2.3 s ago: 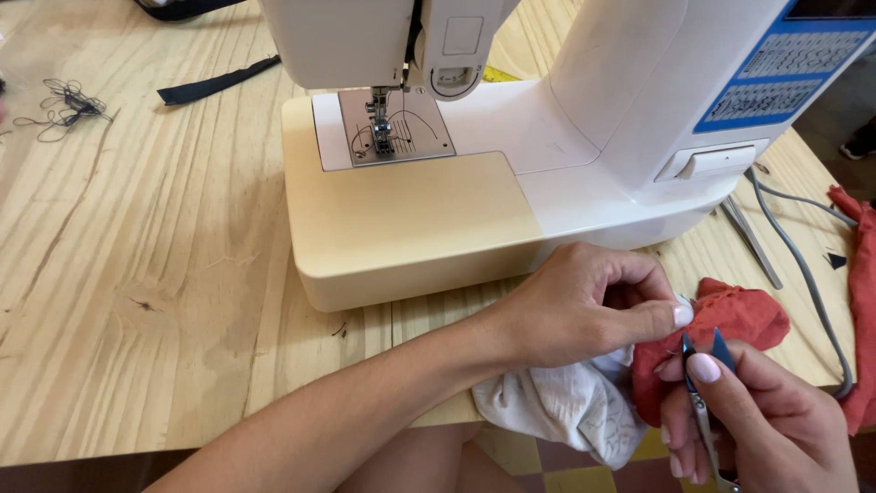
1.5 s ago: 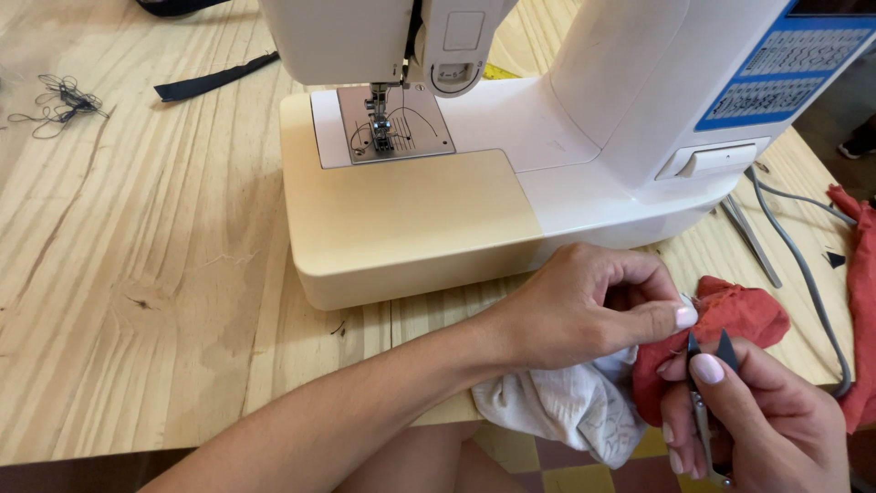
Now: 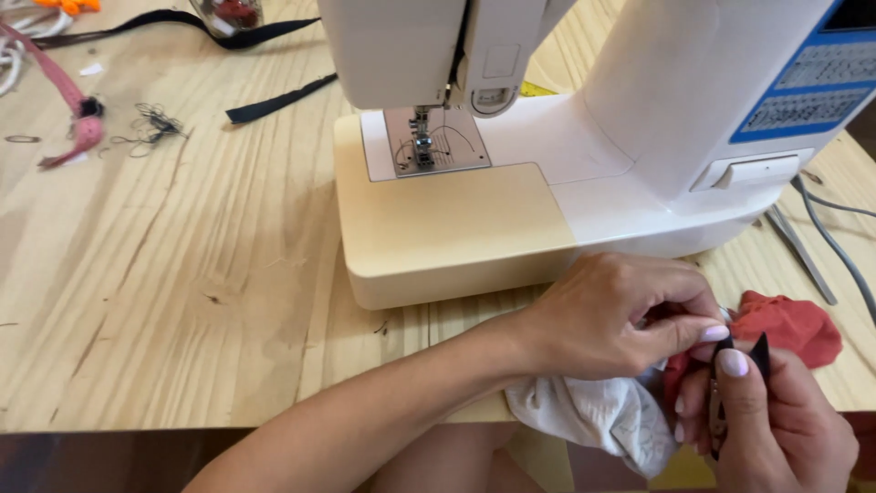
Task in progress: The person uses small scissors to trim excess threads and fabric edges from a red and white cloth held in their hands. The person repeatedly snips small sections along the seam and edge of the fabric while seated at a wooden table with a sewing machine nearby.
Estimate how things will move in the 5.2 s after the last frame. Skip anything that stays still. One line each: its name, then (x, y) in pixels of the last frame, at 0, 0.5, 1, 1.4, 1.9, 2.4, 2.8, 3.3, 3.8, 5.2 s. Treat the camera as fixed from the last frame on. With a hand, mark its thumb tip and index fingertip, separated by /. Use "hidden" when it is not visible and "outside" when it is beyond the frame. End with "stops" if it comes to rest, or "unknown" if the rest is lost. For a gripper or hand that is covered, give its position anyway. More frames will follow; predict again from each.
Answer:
small thread snips with black blades: (720, 394) (743, 394) (750, 385) (751, 393) (748, 393) (759, 392) (788, 390) (752, 403) (750, 405) (746, 409)
red and white cloth: (657, 390) (659, 400) (663, 379) (663, 372) (662, 374) (662, 377) stops
left hand: (718, 332)/(707, 340) (700, 323)/(700, 335) (703, 340)/(722, 323) (712, 319)/(711, 325) (713, 318)/(709, 326) (710, 332)/(717, 331) (708, 341)/(715, 334) (706, 325)/(701, 333) (707, 332)/(709, 333) (708, 337)/(706, 340)
right hand: (734, 352)/(704, 364) (765, 357)/(701, 375) (775, 331)/(709, 373) (774, 338)/(706, 392) (764, 335)/(698, 392) (781, 340)/(718, 394) (816, 340)/(742, 395) (769, 345)/(707, 407) (766, 347)/(707, 416) (761, 350)/(705, 423)

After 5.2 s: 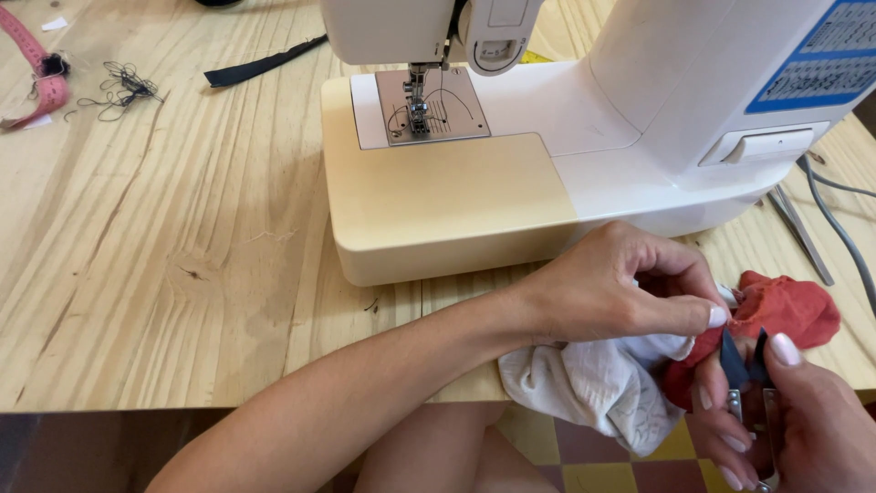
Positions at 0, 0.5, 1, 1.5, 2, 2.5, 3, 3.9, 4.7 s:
small thread snips with black blades: (751, 392) (752, 389) (753, 387) (747, 383) (735, 387) (782, 376) (783, 345) (739, 399) (732, 389)
red and white cloth: (665, 363) (664, 362) (665, 367) (662, 378) (660, 380) (674, 362) (680, 366) (675, 356) (674, 357)
left hand: (722, 318)/(719, 322) (727, 325)/(717, 331) (726, 336)/(723, 340) (715, 336)/(703, 337) (707, 331)/(708, 336) (704, 330)/(713, 320) (707, 324)/(710, 314) (715, 309)/(711, 308) (714, 314)/(717, 313)
right hand: (771, 333)/(707, 405) (772, 330)/(707, 397) (775, 328)/(712, 398) (765, 329)/(713, 393) (746, 327)/(723, 395) (810, 317)/(746, 388) (744, 321)/(707, 279) (735, 355)/(693, 373) (731, 346)/(693, 356)

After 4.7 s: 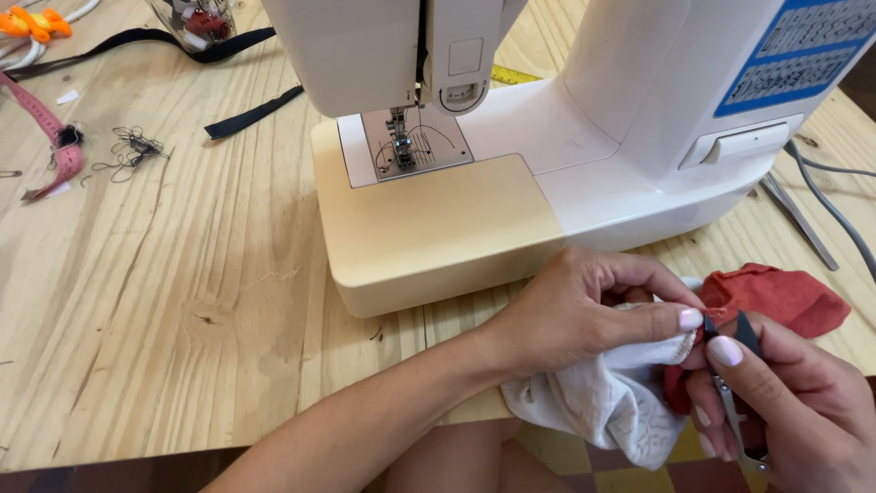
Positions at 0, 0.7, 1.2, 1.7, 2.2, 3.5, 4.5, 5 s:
small thread snips with black blades: (728, 389) (733, 394) (735, 396) (825, 378) (843, 376) (807, 389) (804, 402) (833, 381)
red and white cloth: (665, 363) (661, 366) (661, 367) (663, 366) (664, 367) (679, 375) stops
left hand: (692, 320)/(698, 318) (696, 316)/(693, 322) (695, 318)/(688, 327) (690, 317)/(683, 326) (690, 317)/(681, 329) (682, 339)/(681, 336) (687, 320)/(698, 319) (683, 313)/(692, 317)
right hand: (723, 346)/(688, 358) (717, 352)/(685, 378) (718, 353)/(687, 378) (739, 342)/(733, 333) (756, 311)/(762, 314) (726, 352)/(740, 357) (707, 334)/(729, 318) (746, 329)/(756, 340)

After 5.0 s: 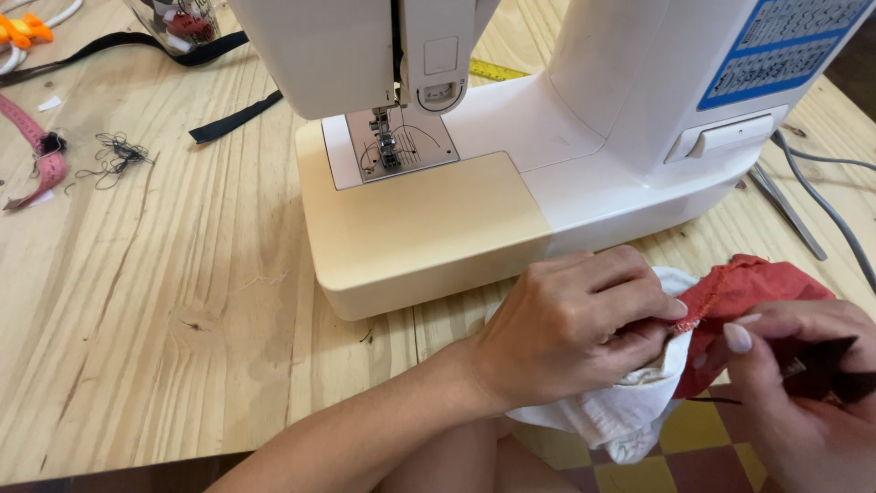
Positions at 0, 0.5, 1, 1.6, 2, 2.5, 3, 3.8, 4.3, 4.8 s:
small thread snips with black blades: (819, 373) (776, 352) (762, 357) (757, 373) (779, 373) (804, 390) (811, 409) (814, 411) (860, 379) outside
left hand: (668, 309)/(676, 313) (657, 303)/(685, 290) (669, 310)/(664, 310) (669, 318)/(665, 321) (680, 322)/(675, 317) (669, 320)/(672, 326) (648, 295)/(661, 313) (687, 316)/(660, 319) (696, 349)/(708, 325) (710, 336)/(701, 327)
right hand: (733, 322)/(743, 334) (687, 312)/(698, 297) (681, 330)/(691, 335) (683, 335)/(671, 328) (699, 326)/(702, 317) (725, 341)/(723, 339) (726, 349)/(728, 341) (738, 357)/(720, 359) (750, 310)/(754, 291) (787, 294)/(798, 286)

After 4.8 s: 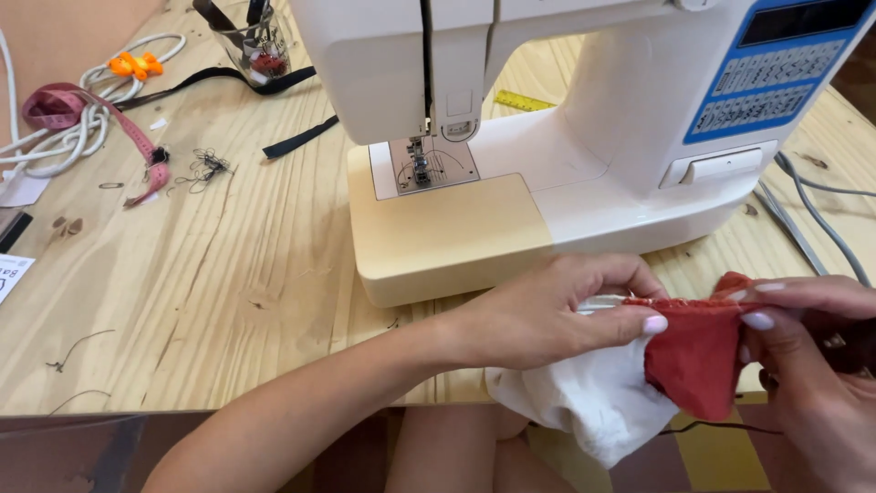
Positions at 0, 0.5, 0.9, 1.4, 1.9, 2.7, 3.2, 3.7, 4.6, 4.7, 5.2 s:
small thread snips with black blades: (838, 342) (785, 352) (760, 344) (725, 332) (703, 353) (671, 383) (669, 393) (667, 389) (669, 394) (669, 393) (664, 386)
red and white cloth: (646, 362) (632, 356) (632, 354) (629, 361) (622, 352) (609, 357) stops
left hand: (657, 321)/(660, 319) (630, 313)/(637, 313) (629, 312)/(636, 317) (626, 327)/(640, 323) (618, 307)/(624, 318) (619, 301)/(621, 317) (618, 302)/(625, 317) (615, 304)/(624, 316) (617, 305)/(619, 321) (617, 305)/(620, 322) (622, 314)/(627, 325)
right hand: (748, 301)/(757, 295) (708, 331)/(723, 307) (665, 368)/(693, 323) (664, 307)/(661, 342) unknown

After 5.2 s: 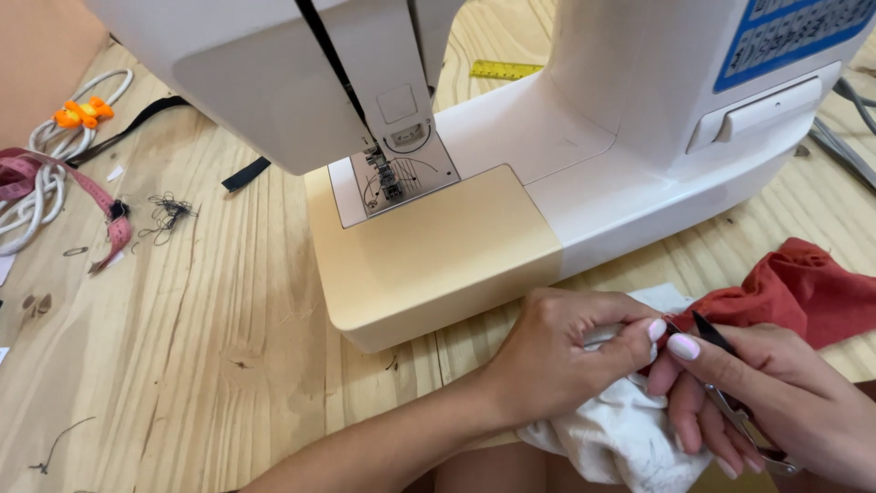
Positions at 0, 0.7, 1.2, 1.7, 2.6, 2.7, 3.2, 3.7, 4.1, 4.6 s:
small thread snips with black blades: (725, 397) (804, 355) (742, 358) outside outside outside (846, 353) (865, 334) (777, 396) (751, 385)
red and white cloth: (649, 375) (660, 378) (650, 384) (666, 380) (670, 387) (675, 386) (658, 398) (665, 394) (649, 398) (659, 398)
left hand: (660, 330)/(668, 341) (652, 326)/(656, 343) (648, 330)/(655, 342) (645, 341)/(649, 358) (638, 348)/(660, 356) (640, 347)/(659, 357) (644, 350)/(660, 362) (637, 359)/(657, 355) (642, 359)/(645, 358) (647, 367)/(641, 372)
right hand: (678, 339)/(652, 396) (745, 330)/(704, 320) (688, 313)/(689, 302) (825, 261)/(791, 276) (796, 268)/(794, 254) (844, 256)/(827, 251) (727, 329)/(721, 304) (752, 319)/(761, 284) (742, 389)/(724, 394) (715, 385)/(713, 413)

